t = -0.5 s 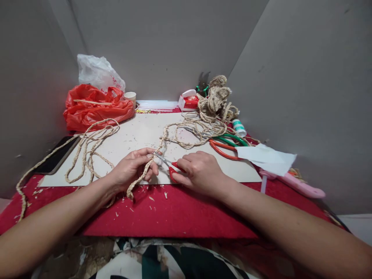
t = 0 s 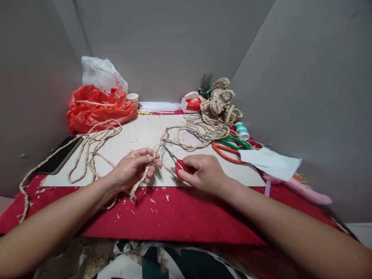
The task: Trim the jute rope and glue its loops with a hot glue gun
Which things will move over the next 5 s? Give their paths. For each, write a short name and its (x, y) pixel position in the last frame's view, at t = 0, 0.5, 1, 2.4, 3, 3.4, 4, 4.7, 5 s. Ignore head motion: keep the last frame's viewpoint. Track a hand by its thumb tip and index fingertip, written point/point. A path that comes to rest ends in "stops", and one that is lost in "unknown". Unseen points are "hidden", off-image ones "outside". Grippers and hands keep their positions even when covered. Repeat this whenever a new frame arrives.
small red-handled scissors: (177, 162) (176, 162) (172, 166) (172, 168) (172, 169) (174, 169) (174, 164) (174, 169) (172, 166)
braided jute rope: (149, 165) (155, 152) (146, 164) (149, 169) (150, 170) (150, 167) (152, 165) (151, 169) (149, 166)
left hand: (156, 159)/(156, 157) (158, 154)/(159, 156) (158, 153)/(157, 156) (159, 159)/(158, 159) (159, 160)/(158, 159) (158, 160)/(159, 159) (158, 159)/(159, 156) (161, 161)/(161, 165) (159, 158)/(160, 163)
right hand: (177, 168)/(191, 176) (178, 170)/(191, 178) (175, 173)/(182, 170) (176, 174)/(186, 178) (176, 175)/(187, 179) (177, 173)/(187, 180) (177, 171)/(183, 169) (177, 175)/(188, 179) (177, 173)/(187, 179)

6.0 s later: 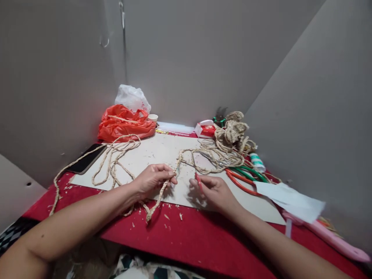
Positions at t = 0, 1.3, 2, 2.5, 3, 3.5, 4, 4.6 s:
small red-handled scissors: (197, 177) (200, 195) (199, 189) (200, 190) (199, 188) (204, 179) (196, 188) (197, 186)
braided jute rope: (166, 184) (176, 172) (178, 174) (179, 174) (178, 173) (171, 166) (172, 171) (177, 167)
left hand: (178, 173)/(173, 175) (180, 175)/(178, 173) (182, 179)/(180, 175) (181, 176)/(180, 174) (181, 176)/(179, 173) (177, 170)/(175, 166) (175, 176)/(174, 173) (179, 170)/(179, 170)
right hand: (189, 181)/(198, 193) (208, 196)/(215, 224) (205, 184)/(217, 214) (206, 187)/(215, 216) (204, 187)/(216, 211) (210, 182)/(219, 205) (202, 189)/(209, 212) (202, 181)/(211, 208)

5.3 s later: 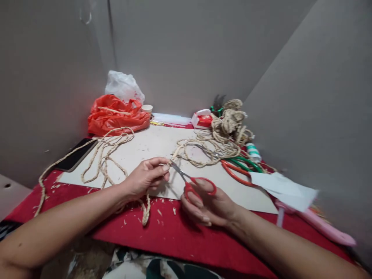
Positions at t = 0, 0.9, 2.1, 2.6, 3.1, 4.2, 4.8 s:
small red-handled scissors: (188, 181) (191, 179) (194, 181) (191, 182) (192, 180) (190, 178) (201, 159)
braided jute rope: (170, 162) (169, 164) (169, 163) (172, 167) (172, 166) (164, 171) (178, 183)
left hand: (173, 167)/(171, 165) (173, 169)/(172, 167) (172, 166)/(171, 165) (174, 171)/(174, 170) (174, 170)/(172, 170) (170, 169)/(171, 174) (179, 183)/(181, 189)
right hand: (195, 178)/(202, 206) (195, 179)/(208, 198) (200, 181)/(209, 208) (197, 178)/(209, 209) (196, 180)/(212, 199) (187, 184)/(198, 203) (200, 160)/(186, 163)

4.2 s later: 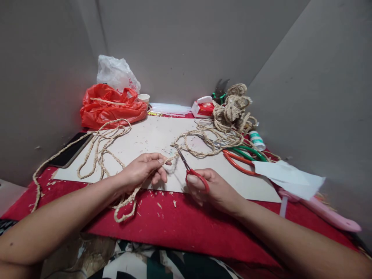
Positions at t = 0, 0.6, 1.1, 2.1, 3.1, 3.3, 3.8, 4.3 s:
small red-handled scissors: (189, 170) (201, 150) (212, 128) (242, 73) (194, 91) (182, 68) (186, 129) (185, 161)
braided jute rope: (162, 164) (177, 176) (188, 196) (50, 46) (166, 150) (156, 146) (154, 141) (164, 150)
left hand: (167, 162)/(169, 166) (178, 176)/(179, 182) (187, 202)/(182, 207) unknown
right hand: (186, 177)/(198, 195) (200, 151)/(184, 155) unknown

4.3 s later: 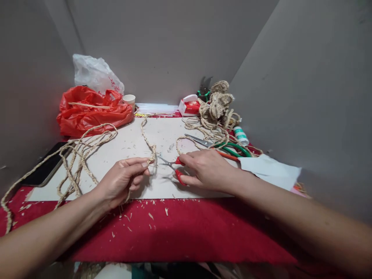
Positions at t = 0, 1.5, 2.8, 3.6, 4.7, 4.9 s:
small red-handled scissors: (174, 166) (173, 179) (174, 178) (175, 172) stops
braided jute rope: (151, 160) (159, 169) (159, 169) (154, 166) stops
left hand: (152, 167)/(152, 164) (158, 174)/(158, 176) (158, 174)/(155, 174) (155, 169)/(157, 163) (156, 168)/(154, 166) (156, 169)/(154, 167)
right hand: (178, 174)/(184, 167) (177, 184)/(186, 181) (178, 183)/(188, 185) (177, 178)/(187, 180) (175, 179)/(183, 177) (176, 177)/(184, 180)

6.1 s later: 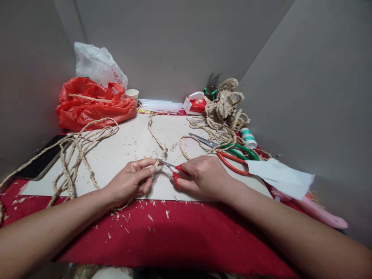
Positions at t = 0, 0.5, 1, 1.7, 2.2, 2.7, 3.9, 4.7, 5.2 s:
small red-handled scissors: (174, 169) (174, 168) (172, 169) (174, 169) (174, 171) (173, 168) (173, 172) (174, 179) (172, 179)
braided jute rope: (158, 160) (151, 160) (155, 162) (153, 161) (154, 163) (152, 160) (153, 163) (156, 169) (155, 169)
left hand: (159, 166)/(162, 168) (155, 164)/(160, 165) (158, 166)/(159, 176) (157, 166)/(163, 169) (158, 167)/(158, 178) (157, 165)/(156, 172) (158, 171)/(155, 175) (157, 174)/(159, 175) (156, 173)/(157, 175)
right hand: (178, 176)/(188, 178) (178, 174)/(186, 179) (176, 177)/(185, 175) (177, 177)/(188, 180) (178, 176)/(189, 181) (176, 175)/(187, 176) (177, 180)/(185, 179) (178, 186)/(190, 189) (176, 186)/(190, 189)

